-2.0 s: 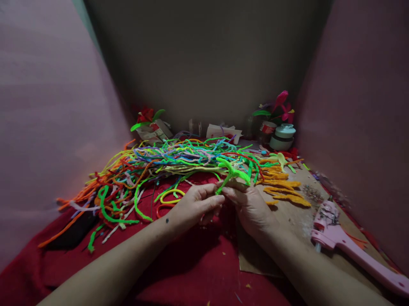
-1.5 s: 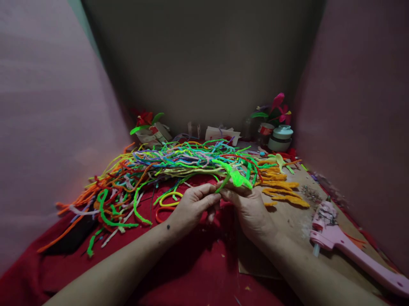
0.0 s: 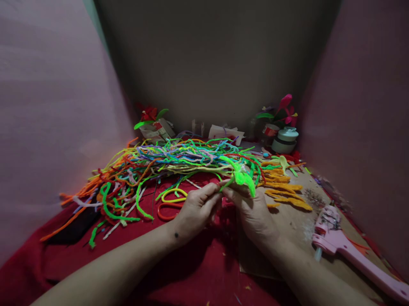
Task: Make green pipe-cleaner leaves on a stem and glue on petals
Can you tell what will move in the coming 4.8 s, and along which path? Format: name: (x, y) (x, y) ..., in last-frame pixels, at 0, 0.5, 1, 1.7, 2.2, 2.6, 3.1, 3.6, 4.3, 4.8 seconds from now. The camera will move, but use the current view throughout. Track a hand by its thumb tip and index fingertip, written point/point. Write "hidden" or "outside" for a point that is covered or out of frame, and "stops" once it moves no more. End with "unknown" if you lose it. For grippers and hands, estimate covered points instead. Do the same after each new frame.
thin roll of brownish floral tape: (242, 190) (244, 190) (245, 191) (243, 190) (235, 195) (243, 190) (238, 188) (239, 192) stops
left hand: (224, 195)/(221, 206) (224, 192)/(223, 200) (230, 196)/(226, 205) (224, 195)/(226, 203) (227, 196)/(231, 201) (226, 192)/(223, 201) (222, 194)/(222, 201) (222, 194)/(227, 195) (222, 193)/(218, 202) (223, 197)/(223, 206)

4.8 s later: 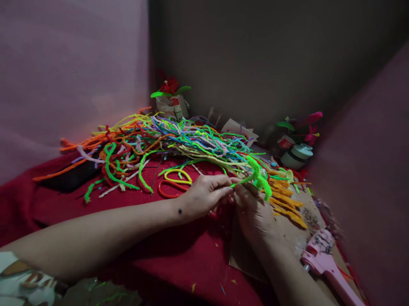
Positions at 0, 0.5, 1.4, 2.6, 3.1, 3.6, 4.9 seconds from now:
left hand: (234, 191)/(232, 200) (237, 188)/(234, 193) (232, 188)/(230, 197) (232, 187)/(233, 194) (231, 191)/(233, 200) (229, 180)/(232, 196) (229, 192)/(233, 196)
right hand: (235, 186)/(236, 181) (238, 188)/(240, 180) (235, 186)/(237, 183) (237, 185)/(234, 179) (235, 190)/(235, 183) (244, 182)/(239, 179) (243, 185)/(240, 181)

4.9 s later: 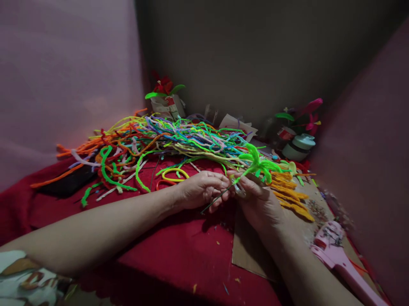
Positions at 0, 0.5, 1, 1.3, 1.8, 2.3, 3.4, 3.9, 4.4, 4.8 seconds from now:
left hand: (228, 187)/(232, 190) (226, 170)/(228, 179) (226, 172)/(227, 170) (225, 172)/(227, 170) (223, 165)/(227, 168) (221, 166)/(223, 168) (211, 185)/(220, 174) (213, 184)/(220, 171) (224, 169)/(222, 164) (221, 164)/(223, 163)

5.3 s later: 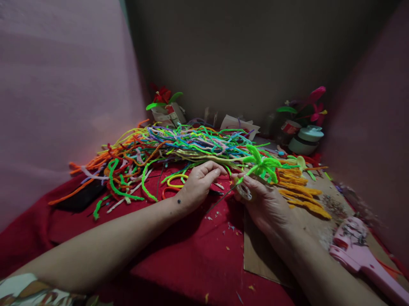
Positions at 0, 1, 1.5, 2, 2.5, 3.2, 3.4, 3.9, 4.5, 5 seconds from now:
thin roll of brownish floral tape: (250, 187) (258, 185) (253, 181) (254, 181) (253, 182) (256, 185) stops
left hand: (223, 168)/(227, 173) (234, 183)/(234, 188) (237, 184)/(230, 188) (236, 186)/(234, 192) (232, 182)/(231, 188) (233, 183)/(232, 195) (236, 189)/(234, 195) (234, 184)/(234, 192) (233, 188)/(233, 197) (235, 185)/(233, 191)
right hand: (243, 177)/(243, 174) (237, 182)/(237, 179) (235, 183)/(234, 174) (237, 183)/(236, 177) (236, 183)/(235, 177) (236, 184)/(229, 179) (237, 184)/(236, 182) (237, 182)/(235, 178) (235, 185)/(233, 175) (236, 183)/(237, 178)

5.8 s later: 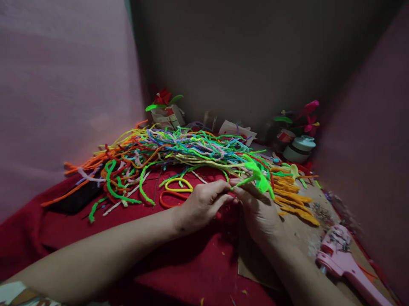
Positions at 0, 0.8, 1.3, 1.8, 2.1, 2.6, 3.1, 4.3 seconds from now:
green pipe-cleaner leaves on a stem: (256, 175) (251, 170) (256, 174) (254, 171) (257, 170) (258, 170) (275, 165) (356, 156)
thin roll of brownish floral tape: (257, 193) (251, 190) (251, 192) (253, 191) (254, 193) (256, 189) (272, 186) (325, 177)
left hand: (233, 197)/(234, 198) (233, 190)/(230, 200) (227, 193)/(235, 190) (233, 188)/(229, 198) (233, 189)/(233, 199) (236, 192)/(234, 197) (256, 189)/(249, 201) (251, 138)/(248, 134)
right hand: (235, 189)/(235, 182) (235, 191)/(232, 182) (235, 186)/(233, 192) (233, 189)/(230, 181) (235, 191)/(231, 184) (239, 183)/(234, 182) (255, 184)/(247, 183) (315, 169)/(311, 164)

